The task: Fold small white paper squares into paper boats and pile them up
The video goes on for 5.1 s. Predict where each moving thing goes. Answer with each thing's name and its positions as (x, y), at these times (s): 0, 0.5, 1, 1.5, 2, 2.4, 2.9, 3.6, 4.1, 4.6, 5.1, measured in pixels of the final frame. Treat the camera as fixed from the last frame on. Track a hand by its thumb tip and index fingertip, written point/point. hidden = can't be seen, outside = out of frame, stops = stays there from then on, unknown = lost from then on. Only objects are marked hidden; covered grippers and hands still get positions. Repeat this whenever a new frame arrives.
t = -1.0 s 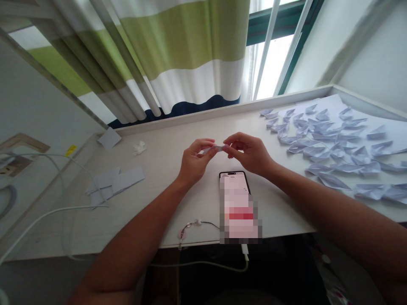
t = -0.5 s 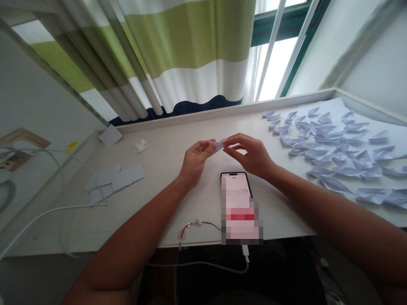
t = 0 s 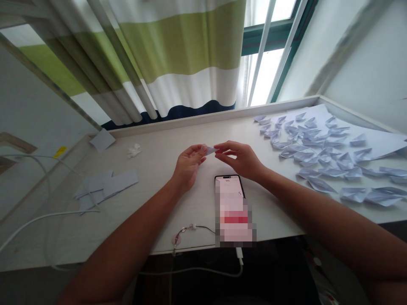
left hand: (209, 147)/(204, 148) (215, 152)/(210, 151) (217, 152)/(212, 152) (216, 150)/(212, 151) (220, 155)/(215, 156) (218, 155)/(211, 148) (217, 155)/(211, 152) (216, 157)/(213, 152) (214, 155)/(206, 153) (210, 150)/(204, 145) (214, 154)/(209, 147)
right hand: (215, 156)/(212, 150) (212, 154)/(216, 155) (216, 151)/(217, 148) (216, 152)/(219, 151) (215, 155)/(219, 157) (215, 154)/(220, 148) (219, 152)/(218, 157) (217, 156)/(216, 161) (218, 154)/(219, 156) (219, 151)/(218, 153) (217, 151)/(217, 149)

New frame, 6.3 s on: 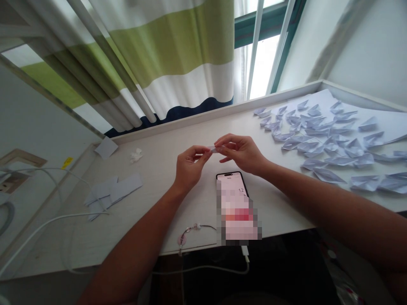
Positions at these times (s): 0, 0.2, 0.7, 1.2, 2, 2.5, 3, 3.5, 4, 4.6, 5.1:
left hand: (214, 151)/(210, 151) (215, 152)/(209, 152) (217, 154)/(212, 155) (215, 151)/(210, 149) (212, 151)/(206, 148) (215, 152)/(210, 148) (209, 150)/(205, 152) (212, 154)/(207, 155) (213, 155)/(212, 151) (220, 157)/(216, 147) (214, 150)/(213, 146)

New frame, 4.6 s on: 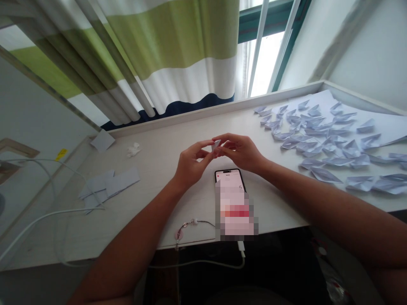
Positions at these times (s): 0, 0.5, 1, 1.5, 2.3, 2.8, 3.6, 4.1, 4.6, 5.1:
left hand: (219, 153)/(216, 143) (214, 146)/(213, 142) (220, 153)/(206, 140) (223, 159)/(215, 152) (211, 143)/(210, 151) (213, 143)/(210, 152) (214, 146)/(207, 140) (215, 148)/(210, 149) (215, 148)/(205, 141) (213, 148)/(209, 149)
right hand: (212, 148)/(210, 143) (218, 145)/(211, 147) (210, 151)/(212, 150) (210, 151)/(214, 153) (212, 157)/(209, 151) (209, 155)/(214, 161) (213, 154)/(208, 151) (210, 150)/(215, 152) (209, 151)/(213, 155) (212, 151)/(211, 149)

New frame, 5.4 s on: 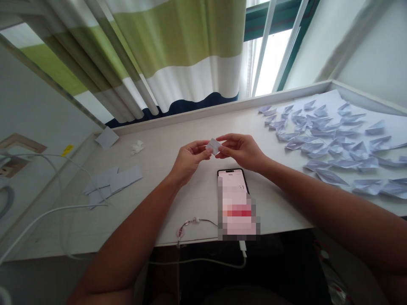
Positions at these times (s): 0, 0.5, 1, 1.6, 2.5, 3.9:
left hand: (217, 150)/(212, 144) (213, 151)/(213, 151) (219, 150)/(212, 149) (214, 152)/(217, 150) (219, 151)/(217, 152) (213, 150)/(215, 147)
right hand: (215, 149)/(214, 143) (216, 150)/(218, 152) (214, 151)/(218, 148) (217, 151)/(215, 150) (214, 147)/(215, 144) (215, 152)/(214, 148)

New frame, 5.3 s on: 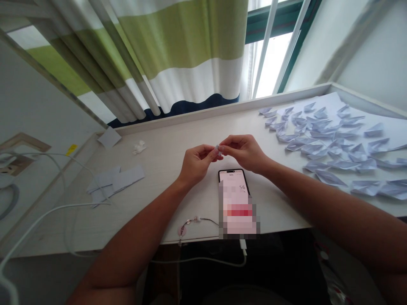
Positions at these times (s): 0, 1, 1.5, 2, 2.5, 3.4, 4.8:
folded white paper boat: (219, 149) (218, 146) (219, 144) (219, 149) (216, 144) (219, 153) (304, 94)
left hand: (224, 148)/(220, 151) (217, 145)/(216, 142) (218, 145)/(207, 149) (222, 152)/(218, 149) (217, 145)/(213, 146) (225, 154)/(220, 151) (294, 97)/(298, 97)
right hand: (215, 148)/(218, 151) (219, 141)/(223, 144) (224, 135)/(226, 138) (216, 151)/(219, 151) (219, 143)/(217, 143) (219, 154)/(215, 151) (307, 99)/(311, 100)

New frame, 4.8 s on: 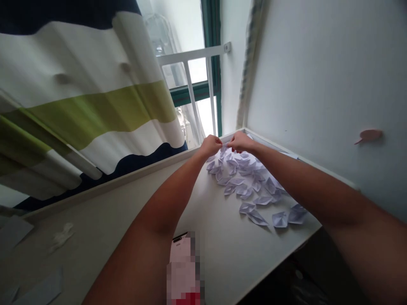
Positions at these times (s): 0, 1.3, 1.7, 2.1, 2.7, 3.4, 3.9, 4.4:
white paper square: hidden outside outside outside outside (75, 283) (161, 215) (166, 226)
white paper square: hidden outside outside outside outside (44, 296) stops
left hand: (220, 149)/(222, 150) outside outside outside outside/(36, 293) (110, 227)/(115, 222) (167, 205)/(170, 206) (163, 213)/(169, 211)
right hand: (228, 151)/(230, 153) outside/(43, 301) outside/(35, 304) outside (63, 297)/(54, 292) (120, 243)/(118, 220) (171, 207)/(180, 203) (181, 202)/(184, 206)

